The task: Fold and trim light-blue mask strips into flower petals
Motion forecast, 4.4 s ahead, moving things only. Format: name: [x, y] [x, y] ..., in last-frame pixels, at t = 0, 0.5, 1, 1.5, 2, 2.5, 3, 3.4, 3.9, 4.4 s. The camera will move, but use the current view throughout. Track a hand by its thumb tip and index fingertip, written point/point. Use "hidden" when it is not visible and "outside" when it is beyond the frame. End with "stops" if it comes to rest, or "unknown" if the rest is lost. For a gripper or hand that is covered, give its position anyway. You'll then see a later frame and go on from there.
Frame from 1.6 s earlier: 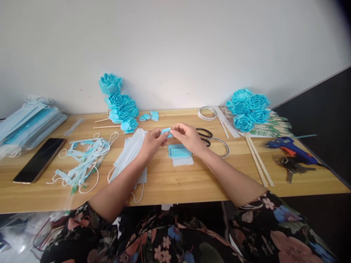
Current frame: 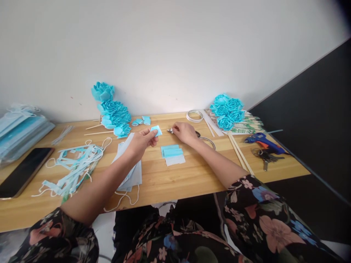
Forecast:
folded light-blue mask petal: [156, 131] [154, 139] [156, 143] [154, 141] [156, 141] [157, 142] [156, 139] [157, 140] [153, 135] [154, 136]
left hand: [159, 130]/[155, 136] [158, 138]/[155, 144] [159, 141]/[156, 147] [158, 139]/[156, 145] [157, 139]/[157, 144] [158, 140]/[156, 146] [159, 142]/[156, 145] [159, 143]/[156, 147] [156, 137]/[156, 140] [156, 137]/[155, 143]
right hand: [174, 128]/[173, 130] [167, 132]/[164, 133] [163, 141]/[158, 142] [161, 141]/[157, 141] [162, 142]/[157, 143] [162, 140]/[157, 131] [161, 141]/[156, 133] [162, 141]/[157, 133] [178, 129]/[174, 127] [177, 130]/[176, 132]

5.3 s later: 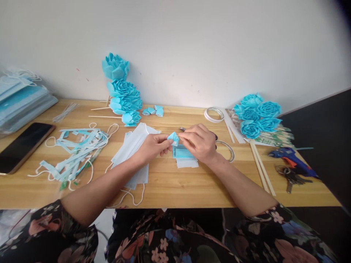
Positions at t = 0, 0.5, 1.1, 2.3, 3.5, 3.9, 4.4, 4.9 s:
folded light-blue mask petal: [173, 139] [173, 138] [172, 138] [175, 138] [180, 128] [167, 115] stops
left hand: [174, 141]/[171, 149] [175, 140]/[171, 148] [175, 139]/[171, 148] [174, 141]/[169, 146] [172, 139]/[167, 146] [172, 144]/[168, 149] [172, 143]/[164, 150] [172, 144]/[165, 151]
right hand: [182, 136]/[178, 137] [182, 137]/[177, 137] [179, 140]/[174, 137] [182, 134]/[175, 127] [185, 125]/[180, 122] [172, 113]/[167, 109] [189, 148]/[184, 147] [189, 149]/[187, 152]

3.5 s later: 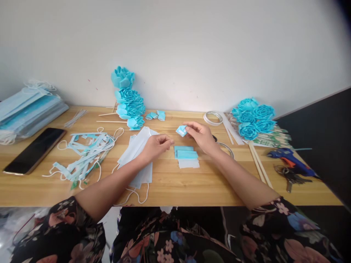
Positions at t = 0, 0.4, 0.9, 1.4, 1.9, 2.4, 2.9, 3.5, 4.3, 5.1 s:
folded light-blue mask petal: [182, 131] [169, 119] stops
light-blue mask strip with white back: [185, 153] [185, 153] [185, 153] [184, 153] [173, 139] [173, 136] [169, 131] [172, 136] stops
left hand: [174, 141]/[169, 147] [174, 145]/[171, 151] [174, 144]/[167, 151] [174, 145]/[168, 152] [174, 137]/[171, 143] [173, 138]/[168, 144] [167, 130]/[164, 134] [168, 132]/[165, 136] [170, 133]/[166, 132] [173, 136]/[170, 132]
right hand: [185, 127]/[181, 124] [174, 117]/[169, 113] [190, 149]/[185, 148] [190, 150]/[188, 153] [178, 133]/[177, 139] [174, 137]/[169, 128] [177, 135]/[173, 124] [177, 136]/[173, 125] [183, 134]/[177, 124] [177, 136]/[179, 138]

